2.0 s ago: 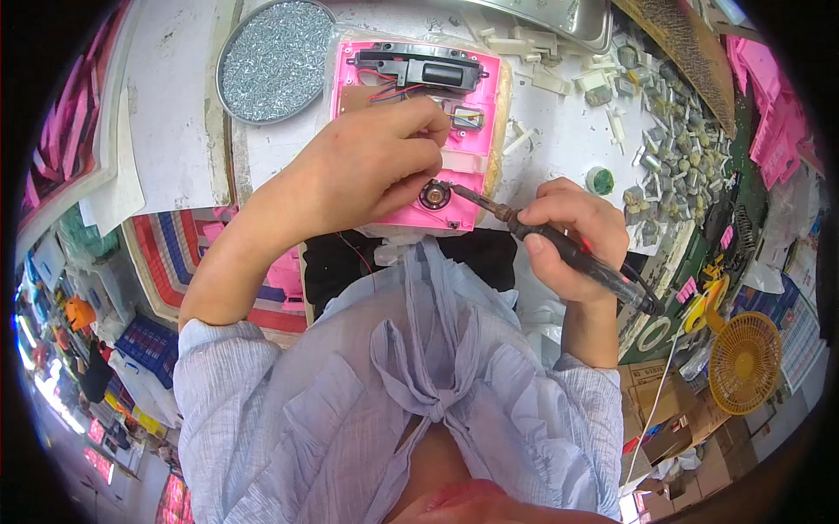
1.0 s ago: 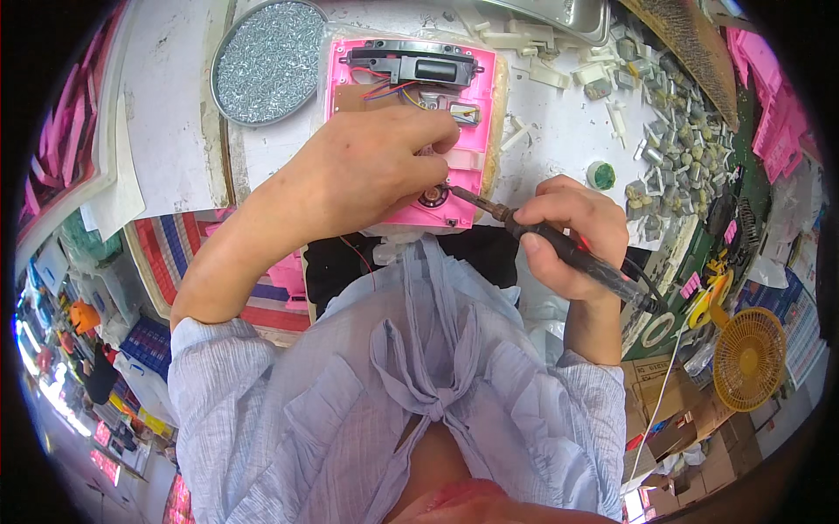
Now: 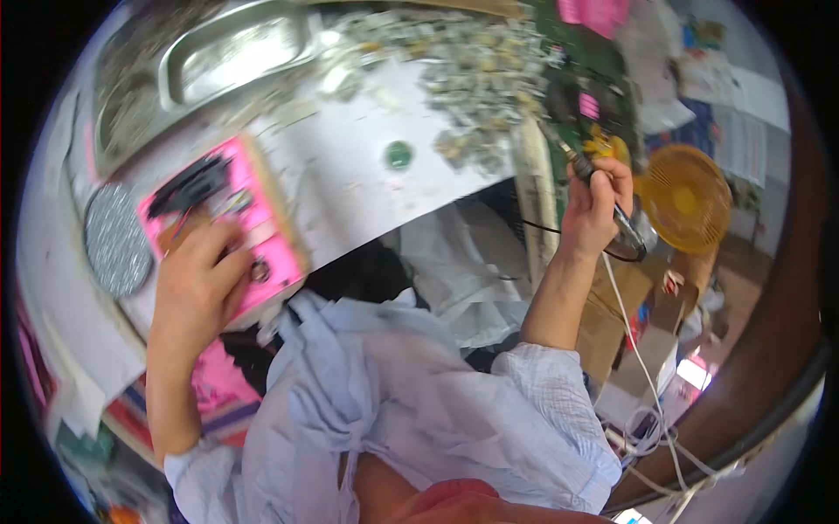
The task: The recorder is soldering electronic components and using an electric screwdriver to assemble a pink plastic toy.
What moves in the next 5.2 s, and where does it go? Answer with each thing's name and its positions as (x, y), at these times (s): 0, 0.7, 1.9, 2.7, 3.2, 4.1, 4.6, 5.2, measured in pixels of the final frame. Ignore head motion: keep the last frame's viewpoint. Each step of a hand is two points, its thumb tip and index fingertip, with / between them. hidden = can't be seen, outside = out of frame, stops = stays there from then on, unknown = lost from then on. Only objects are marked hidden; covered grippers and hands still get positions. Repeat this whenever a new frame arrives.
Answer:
black soldering iron: (600, 191) (495, 120) (495, 120) hidden hidden hidden hidden hidden
pink plastic back cover: hidden hidden hidden hidden hidden hidden outside (234, 220)
left hand: (243, 272)/(243, 259) (224, 280)/(219, 259) (236, 238)/(235, 220) (243, 226)/(241, 210) (239, 223)/(235, 213) (241, 216)/(234, 208) (244, 166)/(245, 153) (218, 257)/(164, 203)
right hand: (597, 174)/(600, 165) (612, 137)/(595, 131) (262, 194)/(280, 178) (270, 189)/(282, 180) (274, 183)/(288, 181) (545, 12)/(552, 14) (631, 21)/(649, 19) (303, 257)/(298, 186)

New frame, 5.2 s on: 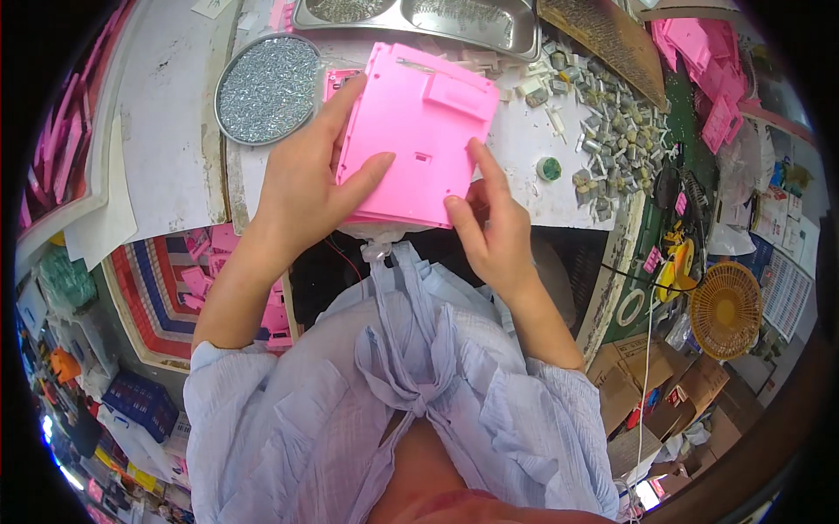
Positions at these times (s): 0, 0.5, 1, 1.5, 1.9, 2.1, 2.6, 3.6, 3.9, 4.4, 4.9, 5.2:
pink plastic back cover: (414, 136) (391, 139) stops
left hand: (385, 155)/(359, 82) (357, 160)/(324, 101) (344, 176)/(326, 128) (268, 108)/(261, 106) (258, 97)/(252, 95) (327, 97)/(324, 96) (342, 112)/(335, 99) (261, 93)/(253, 90) (255, 84)/(250, 82) (282, 99)/(278, 92) (426, 189)/(419, 180) (388, 171)/(370, 154)
right hand: (447, 201)/(474, 143) (435, 177)/(442, 118) (424, 181)/(423, 128) (411, 108)/(420, 98) (290, 54)/(295, 46) (319, 28)/(326, 19) (459, 69)/(459, 60) (471, 114)/(475, 111) (451, 136)/(455, 131) (438, 147)/(442, 134) (467, 138)/(470, 125) (519, 119)/(523, 106)

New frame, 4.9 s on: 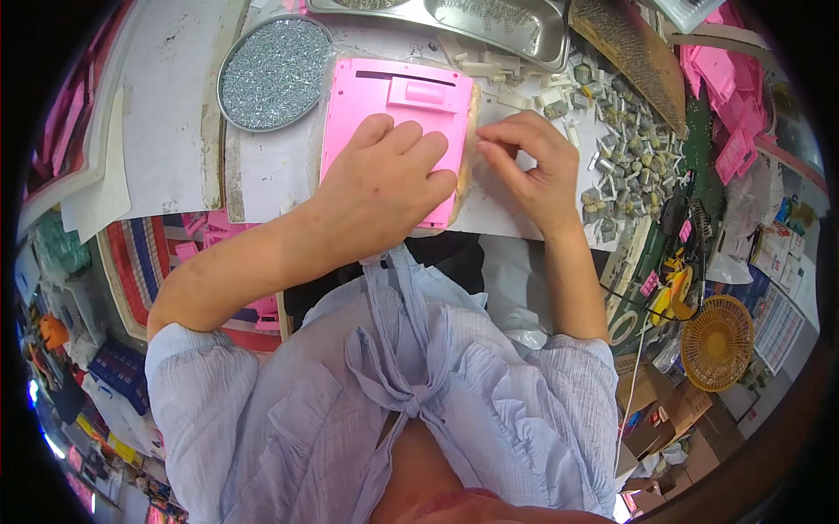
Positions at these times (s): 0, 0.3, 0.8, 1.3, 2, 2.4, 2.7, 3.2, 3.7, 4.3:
gray electric screwdriver: hidden hidden outside (608, 219) (672, 268) (673, 300) (668, 314) (635, 308) (709, 208) (599, 316)
left hand: (429, 195)/(423, 186) (391, 174)/(374, 154) (269, 81)/(259, 82) (324, 138)/(315, 131) (423, 201)/(426, 190) (432, 227)/(429, 212) (412, 213)/(418, 204) (417, 223)/(412, 209) (286, 82)/(278, 74) (274, 71)/(266, 74)
right hand: (478, 146)/(483, 134) (535, 134)/(541, 121) unknown

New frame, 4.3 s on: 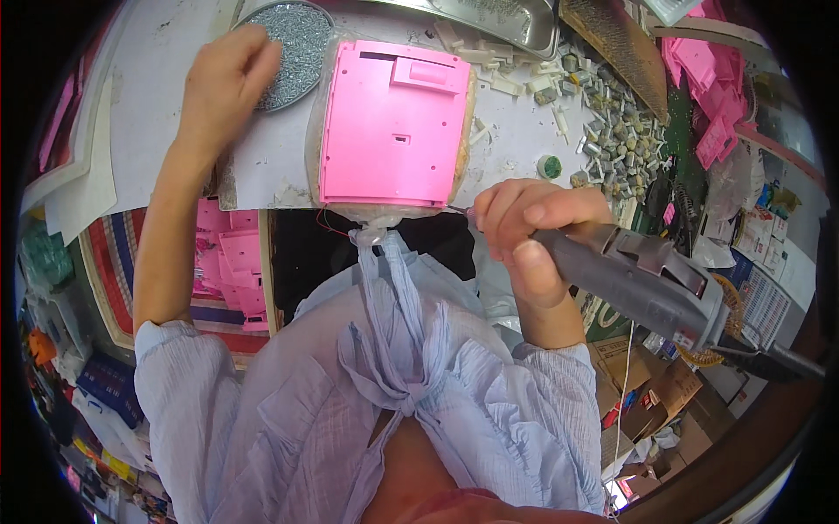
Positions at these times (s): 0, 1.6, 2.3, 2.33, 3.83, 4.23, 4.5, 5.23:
gray electric screwdriver: (610, 271) (635, 65) (598, 37) (598, 37) outside outside outside (337, 77)
left hand: (273, 54)/(264, 58) (390, 169)/(384, 164) (399, 169)/(387, 166) (399, 169)/(387, 166) (282, 55)/(275, 57) (277, 54)/(271, 51) (315, 93)/(311, 82) (322, 164)/(314, 151)
right hand: (505, 251)/(536, 209) (519, 35)/(543, 36) (485, 36)/(498, 12) (485, 38)/(498, 14) outside (312, 26)/(346, 17) (323, 11)/outside (265, 153)/(287, 79)

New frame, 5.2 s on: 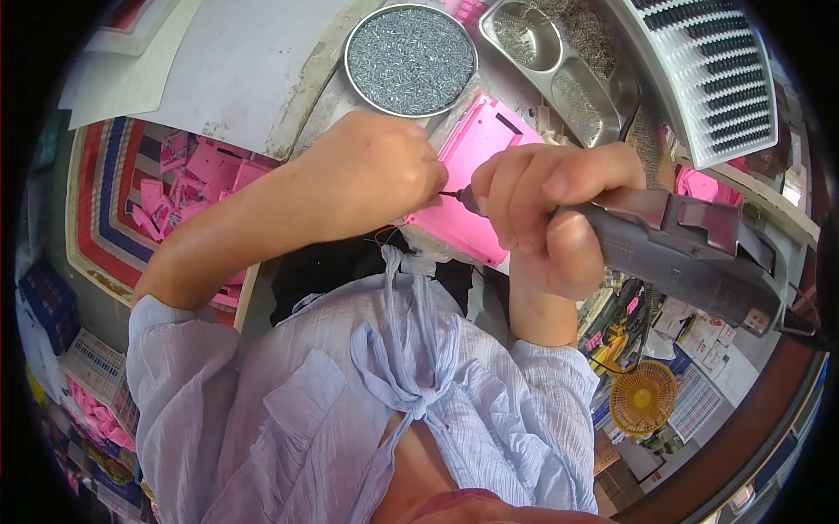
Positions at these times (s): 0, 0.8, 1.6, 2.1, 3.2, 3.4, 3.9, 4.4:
pink toy housing with circuit board: hidden hidden hidden hidden hidden (490, 189) (219, 233) hidden
pink plastic back cover: (475, 173) (475, 173) (475, 173) (475, 173) (487, 181) (488, 181) (218, 230) hidden
gray electric screwdriver: (642, 249) (647, 233) (612, 286) (556, 278) (596, 280) (660, 292) (673, 254) (664, 237)
left hand: (423, 190)/(423, 176) (411, 202)/(393, 194) (428, 213)/(456, 194) (423, 202)/(462, 183) (501, 186)/(522, 171) (497, 143)/(517, 112) (193, 231)/(181, 240) unknown
right hand: (548, 230)/(568, 178) (542, 222)/(544, 183) (498, 294)/(514, 247) (457, 265)/(472, 247) (599, 273)/(607, 251) (673, 312)/(681, 283) (671, 255)/(673, 232) (677, 267)/(691, 211)

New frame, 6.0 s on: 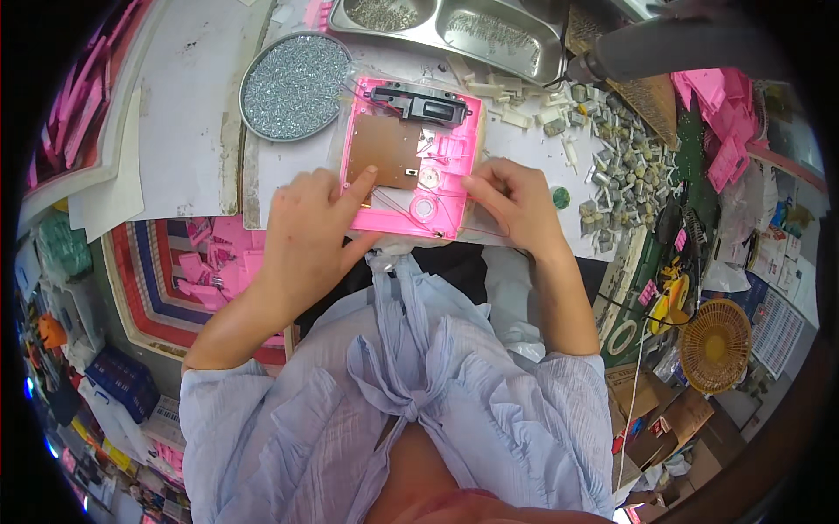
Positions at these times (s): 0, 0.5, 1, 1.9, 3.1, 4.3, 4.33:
left hand: (367, 234)/(379, 173) (403, 248)/(424, 227) (320, 217)/(309, 218) (346, 239)/(343, 228) (343, 236)/(343, 223) (415, 97)/(424, 81) (433, 76)/(442, 63)
right hand: (461, 186)/(477, 193) (413, 331)/(411, 320) (377, 233)/(371, 199) (643, 11)/(646, 9) (433, 217)/(437, 204) (518, 145)/(526, 129) (520, 147)/(528, 130)

